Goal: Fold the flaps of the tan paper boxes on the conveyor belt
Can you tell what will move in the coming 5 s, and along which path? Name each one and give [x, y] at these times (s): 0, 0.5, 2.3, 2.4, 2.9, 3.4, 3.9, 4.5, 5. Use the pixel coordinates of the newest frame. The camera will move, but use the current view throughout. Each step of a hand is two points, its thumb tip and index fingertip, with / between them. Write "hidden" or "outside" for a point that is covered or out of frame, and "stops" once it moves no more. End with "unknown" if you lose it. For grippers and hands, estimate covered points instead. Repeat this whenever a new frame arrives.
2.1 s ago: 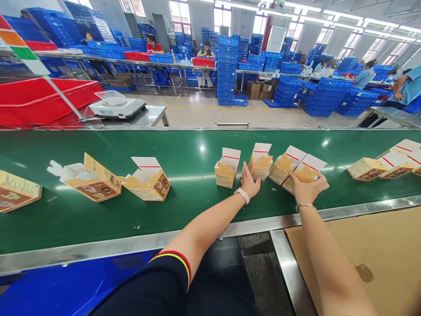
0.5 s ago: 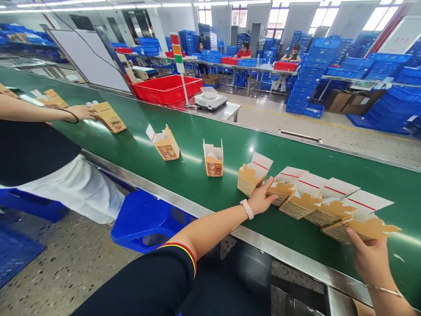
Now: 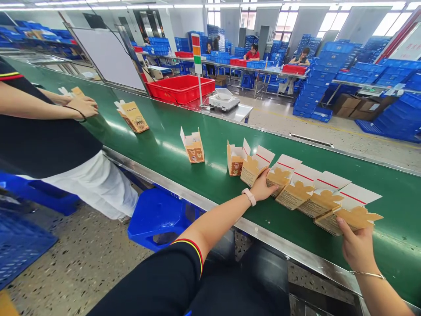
tan paper box: [349, 216] [311, 193] [260, 157] [255, 158] [261, 160] [261, 160] [261, 160] [261, 160] [306, 178]
tan paper box: [321, 198] [292, 179] [248, 152] stops
tan paper box: [296, 190] [272, 171] [230, 153] stops
tan paper box: [280, 177] [258, 160] [213, 154] stops
tan paper box: [253, 168] [235, 151] [214, 134] stops
tan paper box: [236, 159] [218, 146] [207, 129] stops
tan paper box: [193, 147] [193, 147] [168, 162] [165, 167] [265, 182] [280, 190] [290, 202] [303, 209] outside
left hand: [279, 188]/[274, 169] [260, 168]/[255, 155] [174, 180]/[168, 169] [171, 188]/[168, 174] [261, 189]/[259, 171] [270, 195]/[270, 200] [288, 205]/[289, 194] [295, 206]/[293, 201] [299, 189]/[295, 172]
right hand: [335, 216]/[348, 205] [300, 196]/[316, 186] [248, 169]/[267, 158] [245, 169]/[264, 158] [267, 194]/[277, 179] [272, 196]/[267, 193] [281, 197]/[287, 192] [280, 219]/[294, 201] [294, 193]/[306, 177]

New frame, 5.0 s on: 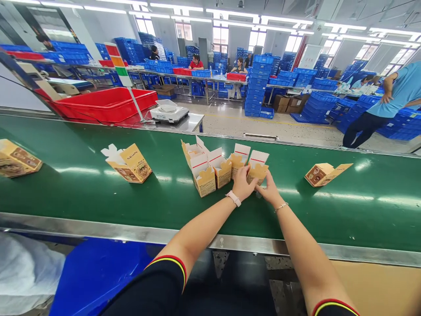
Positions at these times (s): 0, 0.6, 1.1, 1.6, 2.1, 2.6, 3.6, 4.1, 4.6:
tan paper box: [257, 169] [263, 176] [293, 173] [336, 172] stops
tan paper box: [238, 162] [238, 162] [238, 162] [276, 160] [304, 198] [308, 203] [375, 186] stops
tan paper box: [222, 170] [222, 170] [222, 170] [222, 170] [222, 170] [222, 170] [318, 207] [318, 211] [324, 218]
left hand: [257, 180]/[251, 166] [261, 174]/[257, 170] [264, 183]/[261, 180] [271, 205]/[272, 201] [289, 202]/[290, 206] [300, 200]/[294, 192] [290, 228]/[292, 206] [296, 209]/[292, 204] [312, 210]/[307, 205]
right hand: [253, 185]/[260, 168] [263, 172]/[269, 171] [279, 183]/[296, 174] [269, 170]/[276, 154] [292, 203]/[288, 206] [296, 201]/[304, 195] [297, 216]/[310, 206] [306, 209]/[307, 206] [314, 208]/[312, 208]

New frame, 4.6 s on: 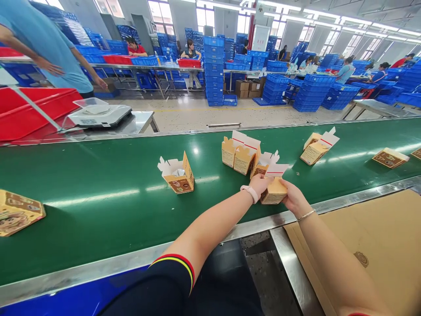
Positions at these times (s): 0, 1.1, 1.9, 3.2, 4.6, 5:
tan paper box: [274, 188] [338, 160] [338, 160] [338, 160] hidden hidden
tan paper box: [262, 165] [279, 173] [282, 175] [304, 171] [345, 159] hidden
tan paper box: [245, 156] [245, 156] [245, 156] [245, 156] [285, 158] [240, 164]
tan paper box: [230, 150] [230, 150] [230, 150] [230, 150] [268, 160] [224, 165]
tan paper box: [178, 175] [178, 175] [178, 175] [178, 175] [254, 156] [206, 167]
left hand: [274, 182]/[270, 179] [280, 191]/[270, 167] [280, 182]/[278, 169] [284, 170]/[282, 170] [251, 171]/[246, 157] [211, 177]/[199, 163]
right hand: [276, 180]/[275, 180] [276, 175]/[280, 159] [288, 177]/[282, 181] [294, 177]/[310, 171] [276, 171]/[278, 161] [235, 176]/[239, 159]

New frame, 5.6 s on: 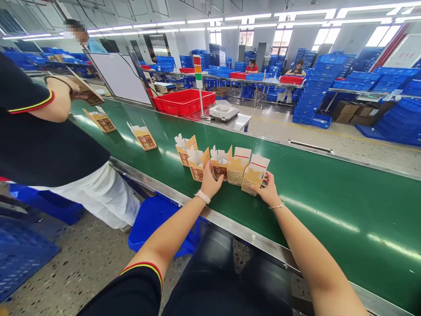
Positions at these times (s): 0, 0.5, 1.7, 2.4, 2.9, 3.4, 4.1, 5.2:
tan paper box: [254, 176] [275, 198] [307, 212] outside stops
tan paper box: [237, 169] [246, 172] [246, 172] [290, 196] [308, 219] [330, 223] outside outside
tan paper box: [220, 165] [272, 185] [272, 185] [272, 185] [272, 185] [272, 185] [314, 215] [358, 237]
tan paper box: [199, 165] [249, 187] stops
left hand: [223, 176]/[213, 162] [265, 200]/[274, 194] [290, 207]/[286, 202] [275, 207]/[278, 191] [300, 215]/[297, 208] [308, 219]/[301, 212] [292, 235]/[290, 217] [333, 233]/[327, 235]
right hand: [250, 188]/[262, 171] [272, 206]/[269, 197] [294, 217]/[314, 205] [290, 204]/[289, 189] [308, 215]/[312, 215] [317, 231]/[337, 217] [317, 221]/[304, 209] [341, 236]/[333, 233]

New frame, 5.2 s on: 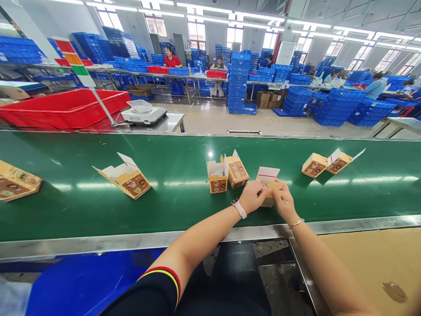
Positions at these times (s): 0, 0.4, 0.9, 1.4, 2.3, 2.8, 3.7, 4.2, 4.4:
tan paper box: [268, 187] [276, 190] [302, 171] [331, 165] stops
tan paper box: [236, 170] [236, 170] [236, 170] [263, 169] [300, 201] [310, 190] [340, 173] stops
tan paper box: [218, 176] [218, 176] [218, 176] [218, 176] [218, 176] [218, 176] [263, 182] [271, 182] [276, 184]
left hand: [268, 190]/[265, 193] [275, 189]/[272, 184] [253, 191]/[251, 191] [252, 197]/[251, 196] [297, 196]/[292, 189] [290, 203]/[288, 196] [259, 185]/[260, 191] [271, 181]/[265, 173] [274, 185]/[270, 177]
right hand: [272, 190]/[270, 190] [273, 187]/[275, 184] [290, 174]/[313, 168] [257, 173]/[270, 157] [292, 197]/[298, 193] [298, 198]/[313, 187] [265, 187]/[259, 184] [273, 180]/[275, 180] [275, 183]/[274, 180]

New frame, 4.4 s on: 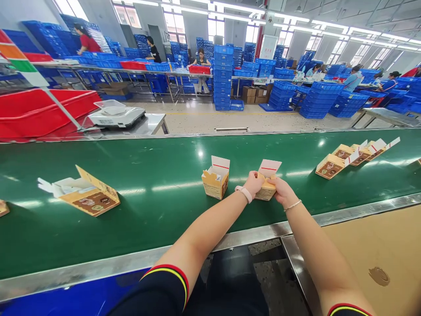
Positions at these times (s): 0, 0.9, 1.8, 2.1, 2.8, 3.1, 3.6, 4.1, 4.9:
tan paper box: [266, 183] [333, 158] [333, 158] [333, 158] [333, 158] [333, 158] hidden hidden hidden
tan paper box: [216, 179] [238, 173] [255, 173] [262, 176] [273, 178] [280, 174] stops
tan paper box: [89, 195] [89, 195] [89, 195] [89, 195] [89, 195] [89, 195] [202, 173] [215, 171] [227, 169]
tan paper box: hidden [66, 191] [66, 191] [66, 191] [66, 191] [66, 191] [66, 191] [66, 191] [98, 186]
left hand: [265, 182]/[260, 174] [234, 181]/[234, 168] [255, 175]/[257, 171] [261, 178]/[263, 181] unknown
right hand: [265, 179]/[264, 176] [236, 185]/[242, 167] [259, 176]/[255, 171] [266, 175]/[262, 173] [273, 171]/[274, 172] [264, 193]/[273, 182] [199, 190]/[200, 171] [217, 166]/[222, 170] [219, 185]/[226, 171]

